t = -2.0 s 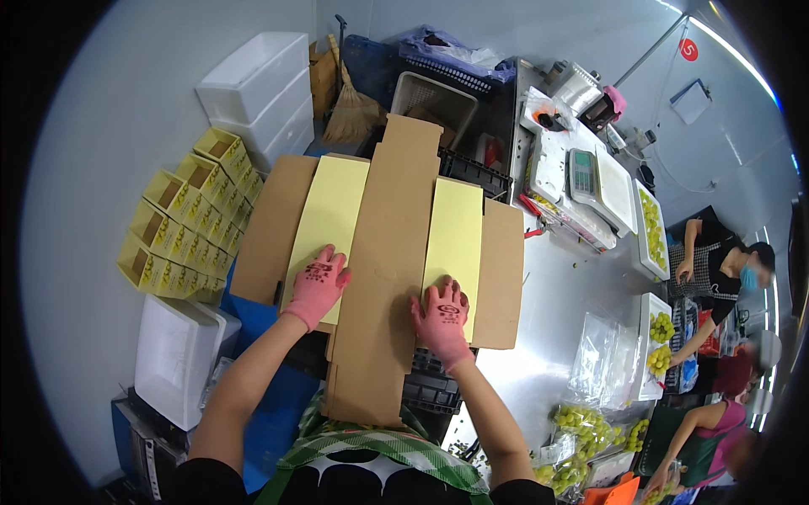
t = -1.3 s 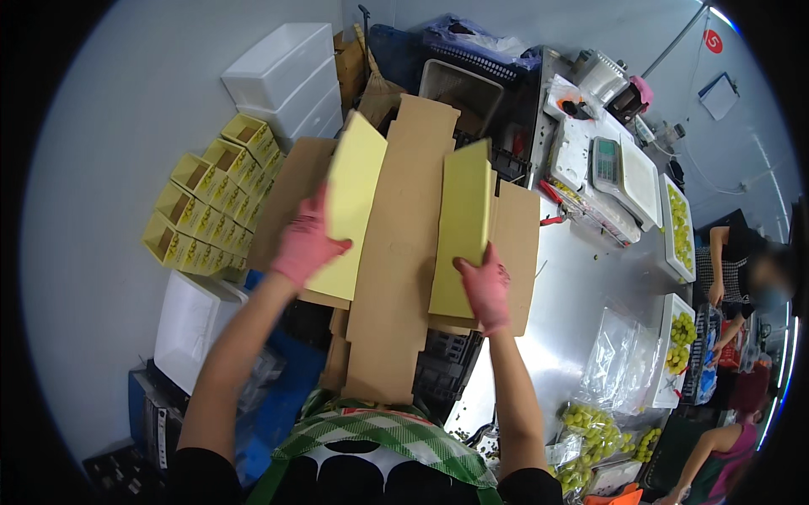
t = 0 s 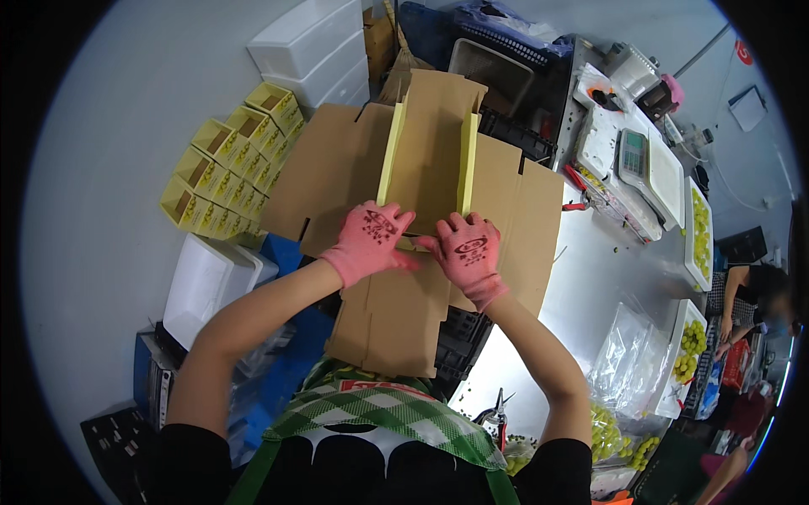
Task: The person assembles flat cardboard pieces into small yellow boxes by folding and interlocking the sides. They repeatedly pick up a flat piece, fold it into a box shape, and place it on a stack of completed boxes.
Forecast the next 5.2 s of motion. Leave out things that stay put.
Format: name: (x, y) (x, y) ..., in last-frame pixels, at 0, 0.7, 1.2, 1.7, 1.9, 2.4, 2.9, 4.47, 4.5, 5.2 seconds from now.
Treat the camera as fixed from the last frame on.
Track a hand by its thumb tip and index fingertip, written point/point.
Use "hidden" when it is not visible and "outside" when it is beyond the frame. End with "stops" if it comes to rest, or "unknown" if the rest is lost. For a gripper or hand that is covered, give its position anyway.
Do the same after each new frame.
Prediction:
yellow cardboard box (folded from flat sheet): (426, 170) (426, 175) (429, 163) (432, 169) (429, 173) (419, 209) (414, 223) (439, 220) (438, 221) (426, 216)
left hand: (411, 259)/(406, 217) (421, 248)/(393, 228) (399, 204)/(382, 169) (413, 246)/(404, 205) (398, 266)/(401, 225) (413, 319)/(432, 282) (394, 321)/(433, 297) (268, 213)/(287, 187) (256, 212)/(277, 184) (296, 199)/(313, 181)
right hand: (422, 238)/(445, 236) (451, 294)/(448, 263) (456, 204)/(481, 178) (456, 250)/(440, 204) (457, 260)/(441, 236) (418, 298)/(457, 241) (420, 293)/(455, 238) (412, 303)/(391, 284) (409, 304)/(389, 286) (590, 211)/(579, 188)

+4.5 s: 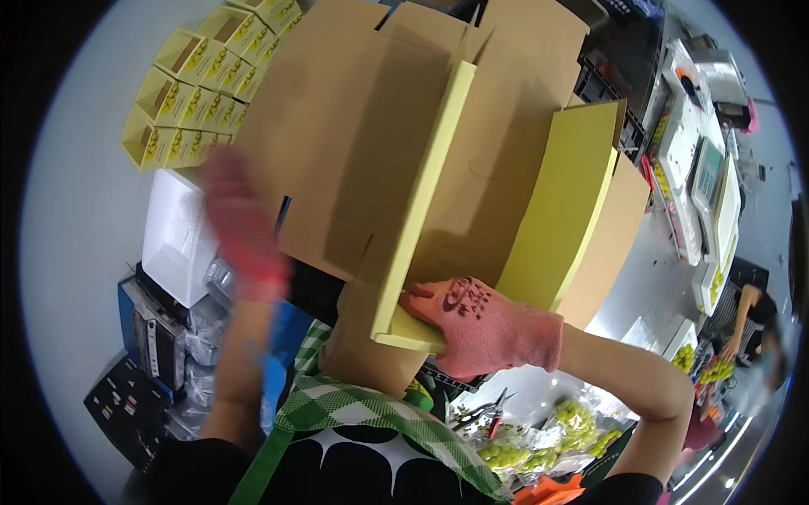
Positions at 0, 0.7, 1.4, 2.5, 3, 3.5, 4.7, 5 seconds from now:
yellow cardboard box (folded from flat sheet): (490, 212) (484, 221) (490, 209) (417, 371) (416, 376) (408, 376) (416, 326) (417, 320)
left hand: (207, 201)/(237, 149) (265, 195)/(299, 140) (398, 200)/(412, 171) (416, 325)/(478, 310) (363, 314)/(358, 263) (397, 344)/(423, 276) (465, 224)/(494, 199) (475, 226)/(509, 208)
right hand: (439, 349)/(412, 309) (688, 310)/(683, 253) (567, 258)/(552, 207) (530, 259)/(541, 229) (535, 312)/(498, 328) (456, 349)/(481, 285) (553, 291)/(513, 243) (538, 284)/(516, 234)

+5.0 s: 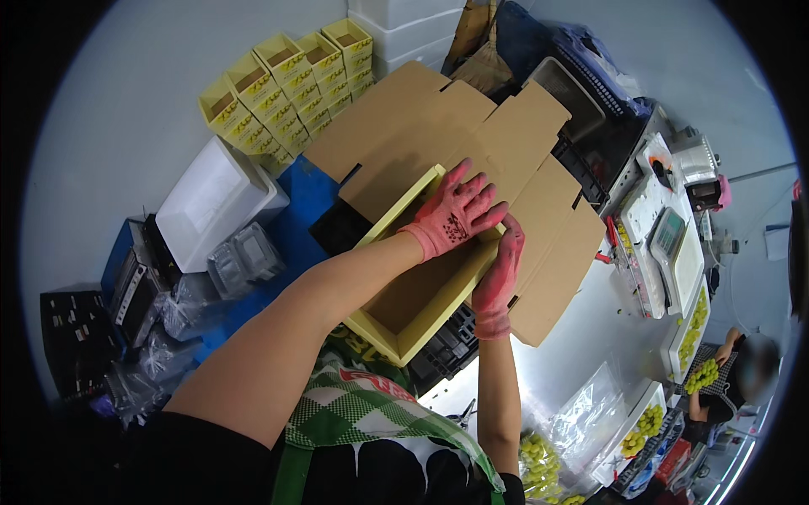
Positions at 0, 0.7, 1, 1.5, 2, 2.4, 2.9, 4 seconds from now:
yellow cardboard box (folded from flat sheet): (421, 275) (413, 277) (425, 285) (440, 263) (453, 237) (449, 253) (434, 263) (260, 79)
left hand: (475, 217)/(498, 206) (478, 225)/(493, 204) (449, 155)/(460, 152) (365, 173)/(408, 202) (391, 136)/(436, 178) (392, 137)/(429, 168) (391, 169)/(410, 158) (232, 107)/(239, 105)
right hand: (513, 233)/(501, 214) (489, 226)/(496, 212) (471, 230)/(494, 182) (397, 230)/(403, 186) (411, 204)/(438, 168) (413, 199)/(444, 157) (512, 189)/(475, 170) (393, 192)/(425, 164)

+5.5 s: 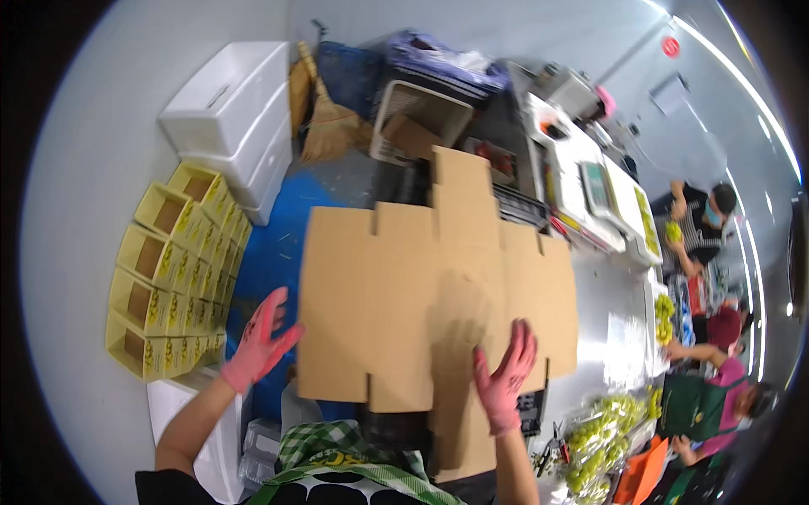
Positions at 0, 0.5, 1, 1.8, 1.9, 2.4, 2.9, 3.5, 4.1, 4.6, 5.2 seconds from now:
yellow cardboard box (folded from flat sheet): (455, 309) (461, 309) (475, 319) (495, 325) (503, 307) (510, 335) (510, 352) (519, 362) (498, 320) (496, 325) (507, 324)
left hand: (298, 333)/(281, 292) (316, 314)/(297, 311) (405, 349)/(393, 323) (459, 338)/(493, 307) (475, 360)/(472, 345) (449, 432)/(465, 391) (456, 445)/(445, 421) (419, 417)/(423, 408) (501, 380)/(495, 348) (492, 381)/(478, 357) (492, 387)/(476, 361)
right hand: (479, 350)/(519, 322) (561, 330)/(561, 332) (520, 350)/(533, 333) (516, 329)/(526, 293) (517, 324)/(527, 298) (537, 392)/(527, 377) (546, 391)/(549, 376) (563, 386)/(564, 365) (513, 367)/(518, 352) (531, 387)/(542, 370) (529, 378)/(534, 356)

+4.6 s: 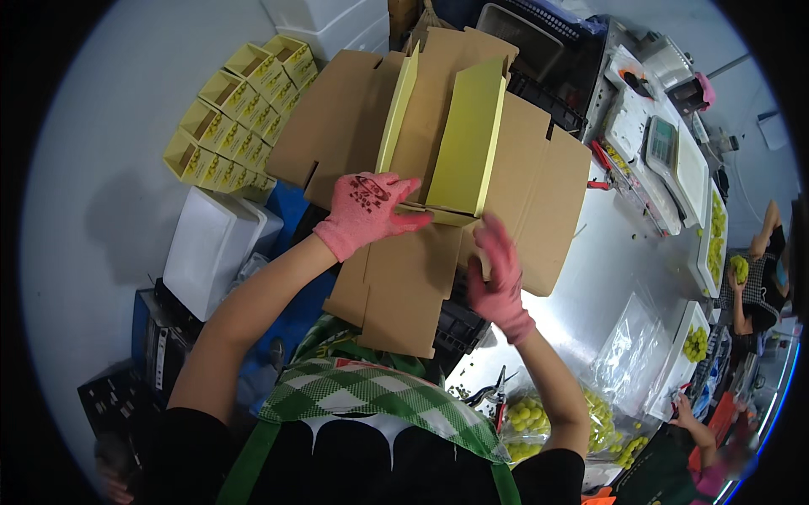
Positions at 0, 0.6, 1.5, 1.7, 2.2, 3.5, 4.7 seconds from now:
yellow cardboard box (folded from flat sheet): (436, 145) (445, 138) (453, 117) (456, 115) (462, 115) (458, 106) (421, 96)
left hand: (422, 221)/(415, 183) (417, 224)/(412, 188) (401, 176)/(396, 131) (406, 167)/(410, 141) (422, 227)/(430, 192) (410, 252)/(442, 239) (386, 189)/(399, 158)
right hand: (468, 260)/(476, 227) (462, 236)/(469, 200) (439, 217)/(488, 177) (435, 212)/(477, 165) (444, 223)/(453, 184) (454, 243)/(495, 188) (408, 246)/(402, 205)

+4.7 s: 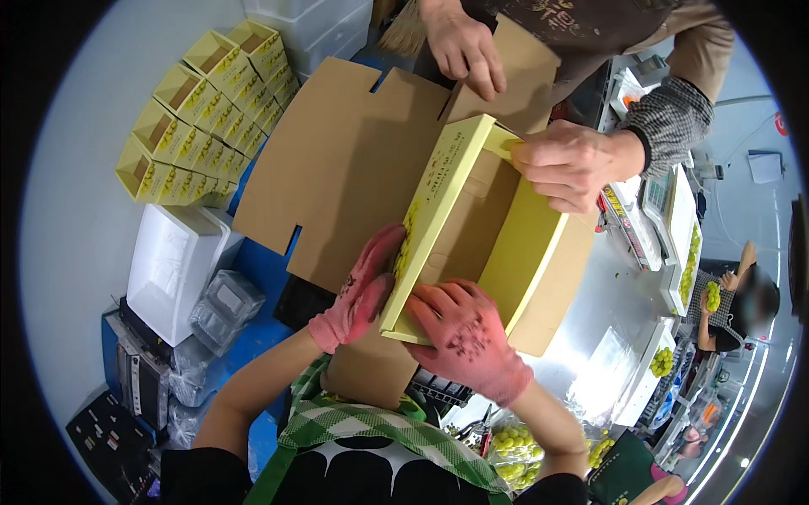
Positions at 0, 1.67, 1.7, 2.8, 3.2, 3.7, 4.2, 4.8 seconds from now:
yellow cardboard box (folded from flat sheet): (474, 227) (496, 212) stops
flat die-cut cardboard sheet: (367, 183) (367, 183) (367, 183) (367, 183) (367, 183) (367, 183) (367, 183) (417, 261)
left hand: (390, 281)/(400, 229) (334, 266)/(346, 243) (335, 267)/(347, 244) (274, 218)/(287, 189) (216, 157)/(237, 133) (371, 144)/(393, 134) (282, 213)/(269, 186) (278, 190)/(238, 166)
right hand: (416, 343)/(408, 299) (502, 324)/(483, 305) (501, 324)/(482, 305) (573, 310)/(559, 287) (627, 323)/(611, 311) (556, 226)/(528, 197) (571, 307)/(564, 288) (554, 313)/(562, 314)

